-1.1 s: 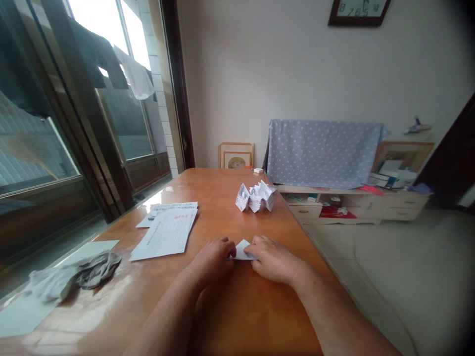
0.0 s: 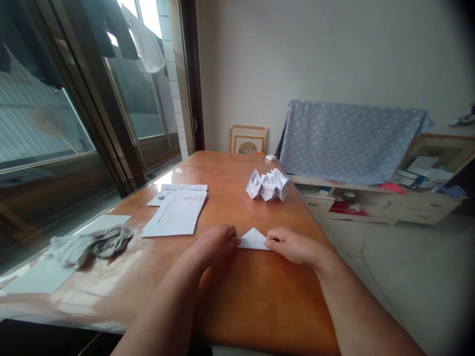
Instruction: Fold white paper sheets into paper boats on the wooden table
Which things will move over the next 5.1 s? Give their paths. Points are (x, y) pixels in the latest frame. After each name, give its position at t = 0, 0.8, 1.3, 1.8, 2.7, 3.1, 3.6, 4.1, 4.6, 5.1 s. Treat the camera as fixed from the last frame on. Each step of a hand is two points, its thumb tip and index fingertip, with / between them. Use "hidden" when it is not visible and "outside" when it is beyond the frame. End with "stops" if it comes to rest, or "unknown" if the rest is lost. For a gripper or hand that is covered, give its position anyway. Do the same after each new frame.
left hand: (237, 241)/(233, 245) (244, 246)/(251, 250) (245, 246)/(252, 251) (244, 245)/(251, 252) (254, 244)/(251, 246) stops
right hand: (267, 244)/(275, 251) (266, 242)/(271, 246) (266, 242)/(270, 244) (266, 241)/(272, 243) (266, 241)/(272, 241) (275, 239)/(280, 240) unknown

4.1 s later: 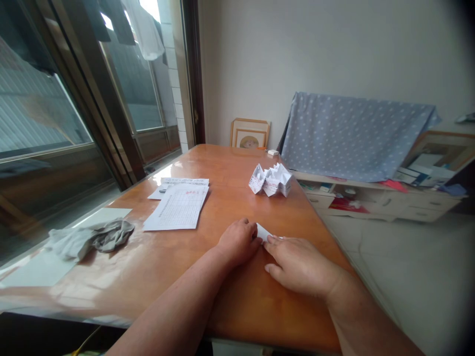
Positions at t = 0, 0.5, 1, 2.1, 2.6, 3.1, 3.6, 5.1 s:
white folded paper: (262, 233) (264, 234) (265, 236) (254, 235) (252, 235) (253, 234) (252, 235) (259, 235)
left hand: (258, 240)/(253, 240) (258, 240)/(254, 239) (259, 240)/(253, 241) (237, 236)/(245, 235) (236, 235)/(243, 234) (234, 237)/(243, 235) (235, 234)/(243, 234) (243, 221)/(247, 219)
right hand: (268, 265)/(263, 248) (282, 264)/(274, 253) (290, 265)/(281, 243) (256, 258)/(254, 249) (245, 259)/(247, 247) (233, 259)/(232, 245) (252, 257)/(255, 251) (276, 216)/(276, 224)

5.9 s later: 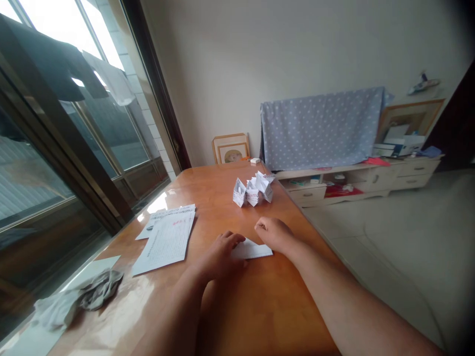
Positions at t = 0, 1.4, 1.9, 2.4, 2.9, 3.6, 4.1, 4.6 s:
white folded paper: (251, 250) (241, 231) (239, 231) (239, 233) (238, 233) (231, 222) (229, 221) (223, 220)
left hand: (243, 264)/(247, 243) (233, 231)/(231, 228) (235, 233)/(232, 231) (235, 233)/(231, 232) (235, 234)/(231, 234) (232, 230)/(233, 230) (229, 225)/(235, 225) (219, 218)/(221, 220)
right hand: (258, 227)/(259, 233) (247, 223)/(247, 226) (246, 225)/(245, 229) (245, 225)/(243, 228) (245, 226)/(242, 229) (247, 225)/(244, 222) (248, 219)/(242, 224) (249, 221)/(245, 224)

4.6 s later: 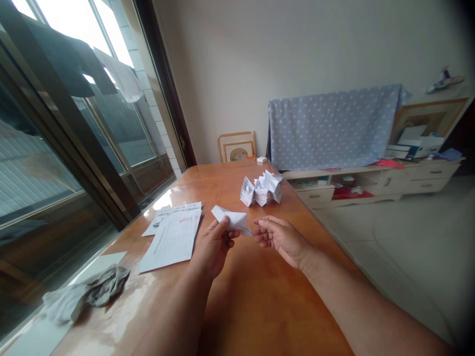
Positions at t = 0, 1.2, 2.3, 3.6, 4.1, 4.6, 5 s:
white folded paper: (233, 220) (243, 229) (251, 239) (257, 244) (256, 246) (253, 243) (251, 243)
left hand: (230, 218)/(231, 219) (232, 219)/(236, 228) (254, 242)/(249, 238) (257, 235)/(253, 241) (258, 234)/(252, 241) (251, 229)/(250, 230) (253, 233)/(250, 238)
right hand: (260, 221)/(256, 224) (258, 248)/(253, 242) (262, 231)/(258, 229) (259, 231)/(257, 233) (258, 229)/(258, 235) (262, 228)/(257, 229) (257, 229)/(255, 231)

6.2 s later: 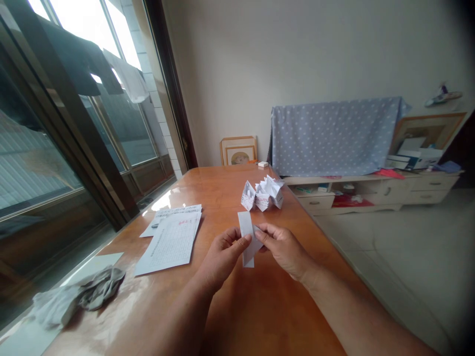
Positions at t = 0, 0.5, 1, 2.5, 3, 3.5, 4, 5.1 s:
white folded paper: (249, 239) (250, 242) (255, 255) (260, 258) (259, 258) (257, 258) (257, 258) (255, 255)
left hand: (252, 236)/(255, 239) (247, 245)/(249, 245) (259, 248)/(253, 244) (256, 243)/(251, 251) (257, 244)/(253, 251) (254, 242)/(251, 250) (256, 242)/(252, 250) (251, 236)/(249, 246)
right hand: (257, 232)/(249, 231) (261, 231)/(254, 226) (263, 235)/(259, 239) (260, 238)/(259, 239) (259, 240)/(259, 244) stops

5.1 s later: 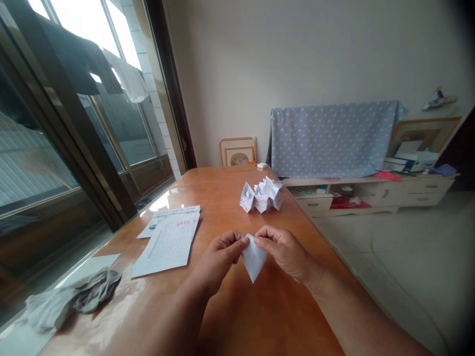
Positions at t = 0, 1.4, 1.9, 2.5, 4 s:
left hand: (249, 238)/(247, 247) (252, 241)/(247, 243) (245, 236)/(241, 242) (243, 233)/(240, 244) (240, 233)/(237, 248)
right hand: (256, 238)/(259, 246) (256, 238)/(253, 243) (257, 235)/(254, 232) (255, 238)/(252, 249) (254, 243)/(257, 249)

